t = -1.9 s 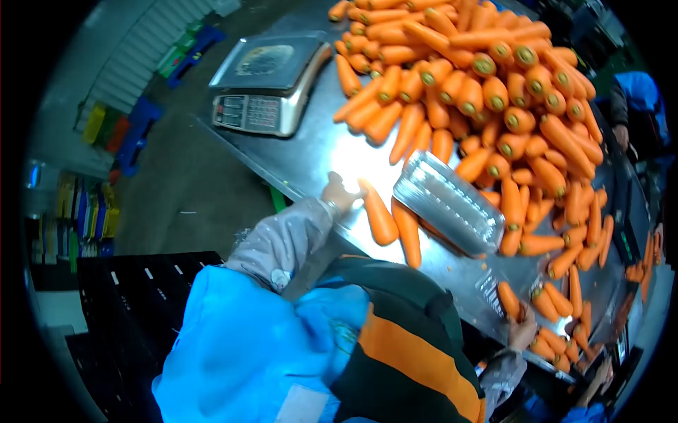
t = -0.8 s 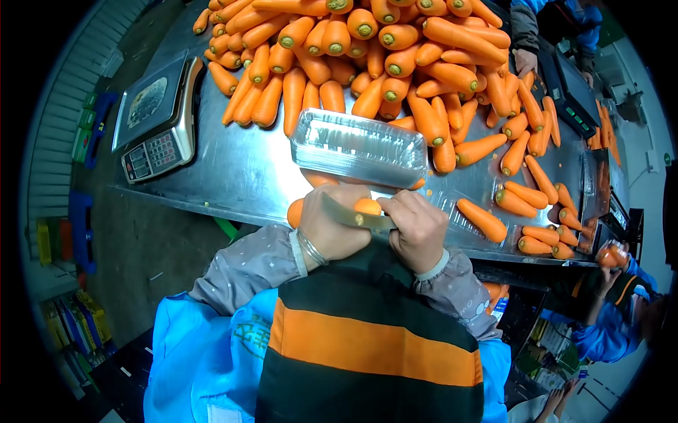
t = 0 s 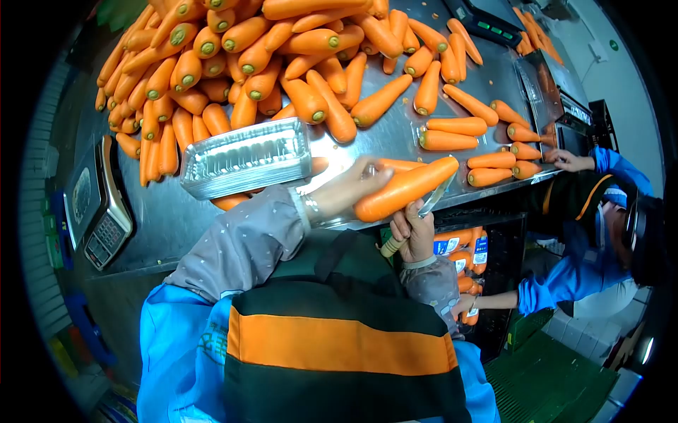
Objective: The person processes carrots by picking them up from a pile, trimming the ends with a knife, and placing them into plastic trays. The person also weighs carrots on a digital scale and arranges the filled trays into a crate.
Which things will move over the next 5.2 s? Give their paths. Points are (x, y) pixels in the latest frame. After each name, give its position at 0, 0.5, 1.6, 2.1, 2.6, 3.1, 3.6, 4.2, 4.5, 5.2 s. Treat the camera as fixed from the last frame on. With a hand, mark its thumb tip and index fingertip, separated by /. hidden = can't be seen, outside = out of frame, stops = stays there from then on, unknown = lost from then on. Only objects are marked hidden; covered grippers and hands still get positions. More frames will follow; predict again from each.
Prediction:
curved knife: (422, 211) (461, 188) (346, 175) (338, 187) (359, 232) (463, 211) (464, 220) (469, 239) (487, 246) (369, 159)
carrot: (406, 189) (399, 185) (86, 187) (78, 196) (73, 191) (360, 170) (421, 168) (482, 140) (492, 139) (481, 141)
carrot: (400, 166) (400, 166) (400, 166) (400, 166) (400, 166) (400, 166) (408, 184) (481, 158) (492, 155) (479, 155)
clear plastic tray: (411, 179) (411, 179) (411, 179) (411, 179) (411, 179) (411, 179) (407, 178) (471, 150) (485, 148) (479, 150)
left hand: (392, 177)/(386, 165) (380, 204)/(381, 168) (75, 198)/(73, 207) (41, 246)/(47, 247) (78, 187)/(71, 187) (320, 201)/(325, 155) (387, 198)/(409, 155) (469, 166)/(480, 130) (482, 163)/(500, 130) (377, 191)/(382, 192)
right hand: (407, 202)/(407, 197) (442, 181)/(438, 176) (340, 174)/(341, 177) (331, 186)/(333, 188) (369, 201)/(368, 200) (448, 201)/(449, 194) (446, 218)/(445, 213) (457, 241)/(454, 235) (478, 245)/(475, 238) (527, 136)/(527, 113)

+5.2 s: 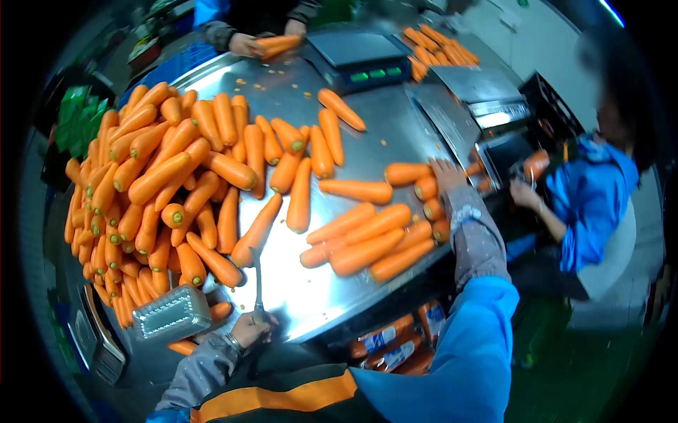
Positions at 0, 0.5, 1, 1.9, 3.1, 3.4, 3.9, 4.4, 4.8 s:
curved knife: (258, 296) (287, 284) stops
carrot: (409, 173) (391, 155) (163, 189) (85, 338) outside (154, 409) hidden hidden hidden
carrot: (429, 186) (406, 176) (212, 241) outside outside outside (85, 359) (87, 337) (87, 337)
left hand: (268, 326)/(275, 324) (286, 313)/(273, 299) (232, 315)/(203, 260) outside outside outside (139, 420)/(139, 414) (157, 415)/(157, 411) (155, 411)/(155, 407)
right hand: (441, 185)/(431, 158) (414, 193)/(415, 154) (213, 258)/(213, 214) (87, 337)/(84, 319) (143, 416)/(153, 419) (157, 412)/(163, 404) (90, 366)/(84, 353) (84, 319)/(91, 307) (79, 316)/(86, 303)

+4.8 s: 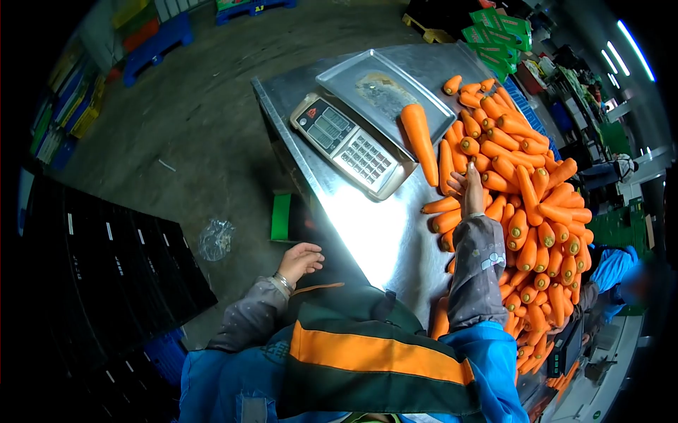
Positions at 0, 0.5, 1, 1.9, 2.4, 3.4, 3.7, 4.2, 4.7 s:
carrot: (420, 142) (332, 176) (289, 243) hidden hidden hidden hidden hidden hidden
carrot: hidden hidden hidden outside (500, 421) (550, 378) (503, 328) (419, 136) (419, 144)
large carrot: hidden hidden hidden outside outside (537, 389) (490, 321) (270, 239) (384, 216)
left hand: (315, 252)/(319, 250) (324, 193)/(335, 189) (300, 240)/(296, 246) (338, 281)/(338, 280) (365, 319)/(364, 318) (506, 391)/(517, 354) (488, 342)/(492, 297) (284, 244)/(267, 225) (389, 240)/(381, 201)
right hand: (472, 163)/(468, 164) (356, 219)/(354, 201) (378, 281)/(376, 268) outside outside (533, 394)/(540, 379) (495, 326)/(497, 301) (420, 160)/(432, 139) (460, 198)/(463, 190)

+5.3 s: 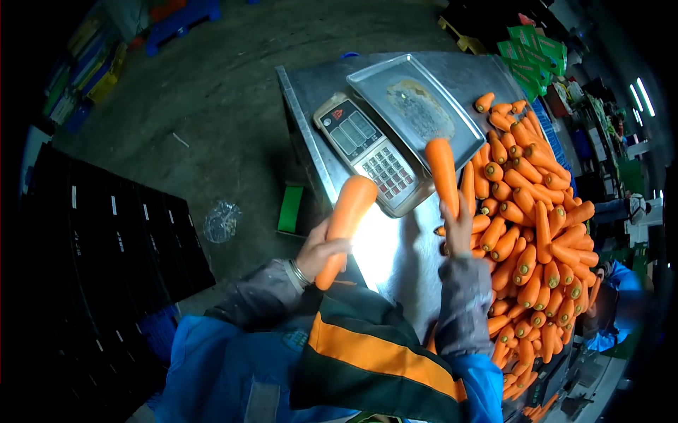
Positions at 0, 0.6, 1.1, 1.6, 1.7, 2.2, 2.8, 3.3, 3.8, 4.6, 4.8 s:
carrot: (443, 177) (402, 282) stops
large carrot: (345, 229) (427, 176) (447, 173) (447, 173) (447, 173) (412, 244) (428, 335) (449, 377) (471, 390) (456, 371) (468, 378)
clear plastic tray: hidden hidden hidden hidden hidden hidden hidden hidden (495, 391) (496, 339) (509, 350)
left hand: (351, 244)/(352, 226) (426, 204)/(411, 169) (342, 259)/(347, 253) (349, 244)/(353, 240) (352, 243)/(356, 238) (416, 220)/(420, 209) (447, 327)/(444, 311) (466, 381)/(469, 359) (480, 396)/(486, 375) (464, 375)/(467, 351) (471, 384)/(478, 362)
right hand: (441, 205)/(449, 194) (428, 200)/(432, 184) (492, 200)/(489, 193) (491, 212)/(487, 207) (486, 204)/(483, 199) (428, 278)/(422, 257) (473, 368)/(479, 368) (477, 371)/(480, 370) (482, 405)/(486, 400) (482, 348)/(495, 343) (493, 381)/(498, 380)

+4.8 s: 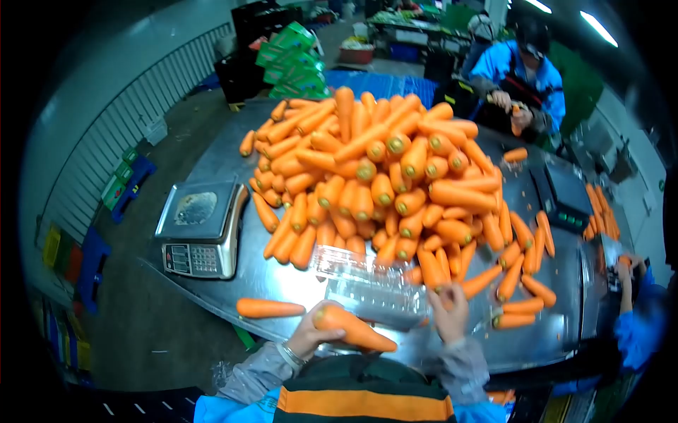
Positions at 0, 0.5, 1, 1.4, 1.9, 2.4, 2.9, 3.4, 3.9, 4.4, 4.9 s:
curved knife: (479, 325) (479, 325) (479, 325) (481, 324) (478, 302) (509, 298) (534, 300) (516, 318) (511, 316) (552, 328) (531, 319)
carrot: (269, 308) (269, 308) (269, 308) (269, 308) (269, 308) (269, 308) (269, 308) (269, 308) (269, 308) (268, 307) (318, 321)
large carrot: (354, 329) (445, 338) (400, 344) (408, 338) stops
clear plastic tray: (358, 269) (354, 258) (374, 258) (387, 256) (394, 249) (388, 248) (392, 244) (359, 248) stops
clear plastic tray: hidden hidden hidden hidden hidden hidden (418, 255) (466, 324) (473, 332) (524, 318) (513, 317)
clear plastic tray: hidden hidden hidden hidden hidden hidden (393, 247) (446, 321) (452, 333) (459, 332) (459, 332)
left hand: (344, 333)/(341, 308) (380, 287)/(383, 265) (360, 266)/(363, 265) (378, 267)/(378, 267) (386, 265)/(378, 260) (401, 273)/(394, 267) (430, 266)/(430, 264) (489, 348)/(491, 344) (491, 357)/(495, 353) (294, 321)/(300, 307) (326, 335)/(332, 317)
right hand: (428, 297)/(437, 290) (428, 358)/(440, 339) (410, 350)/(418, 335) (458, 336)/(485, 329) (457, 323)/(462, 321) (490, 304)/(493, 301) (519, 307)/(522, 306) (502, 330)/(503, 325) (502, 330)/(503, 327) (538, 332)/(541, 329) (510, 329)/(511, 326)

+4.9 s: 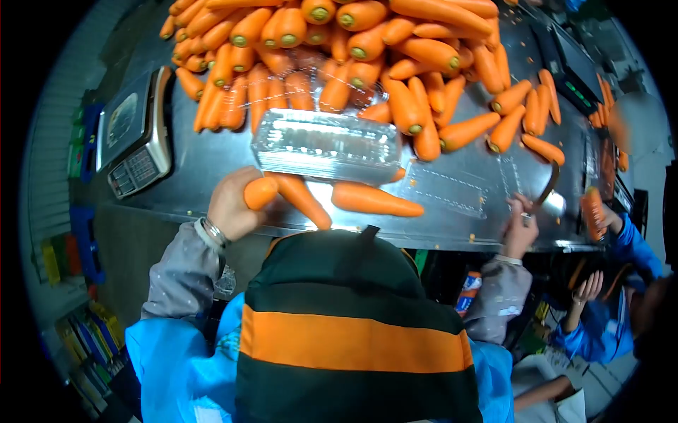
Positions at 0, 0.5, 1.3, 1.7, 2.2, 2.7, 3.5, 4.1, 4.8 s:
curved knife: (540, 196) (565, 207) (556, 220) (534, 229) (542, 237) (523, 234) (512, 208) (529, 219) (544, 211)
carrot: (261, 192) (557, 216) (531, 199) (511, 195) (509, 202) (509, 202) (509, 202) (509, 202) (509, 215)
clear plastic tray: (516, 185) (514, 192) (512, 203) (512, 203) (512, 203) (512, 203) (512, 203) (512, 203) (513, 209)
clear plastic tray: (447, 190) (459, 197) (476, 207) (471, 211) (467, 207) hidden hidden hidden hidden
carrot: hidden hidden hidden hidden (405, 29) (426, 6) (476, 193) (507, 174) (526, 199)
left hand: (260, 215)/(264, 187) (545, 233)/(546, 192) (493, 202)/(488, 193) (486, 203)/(493, 193) (407, 60)/(402, 37) (431, 20)/outside (459, 211)/(471, 182) (515, 208)/(509, 176) (498, 211)/(514, 198)
right hand: (514, 202)/(514, 198) (502, 219)/(512, 205) (541, 216)/(549, 210) (533, 218)/(533, 213) (539, 225)/(542, 222) (503, 230)/(507, 224) (508, 220)/(510, 210) (483, 226)/(504, 191) (525, 218)/(529, 197)

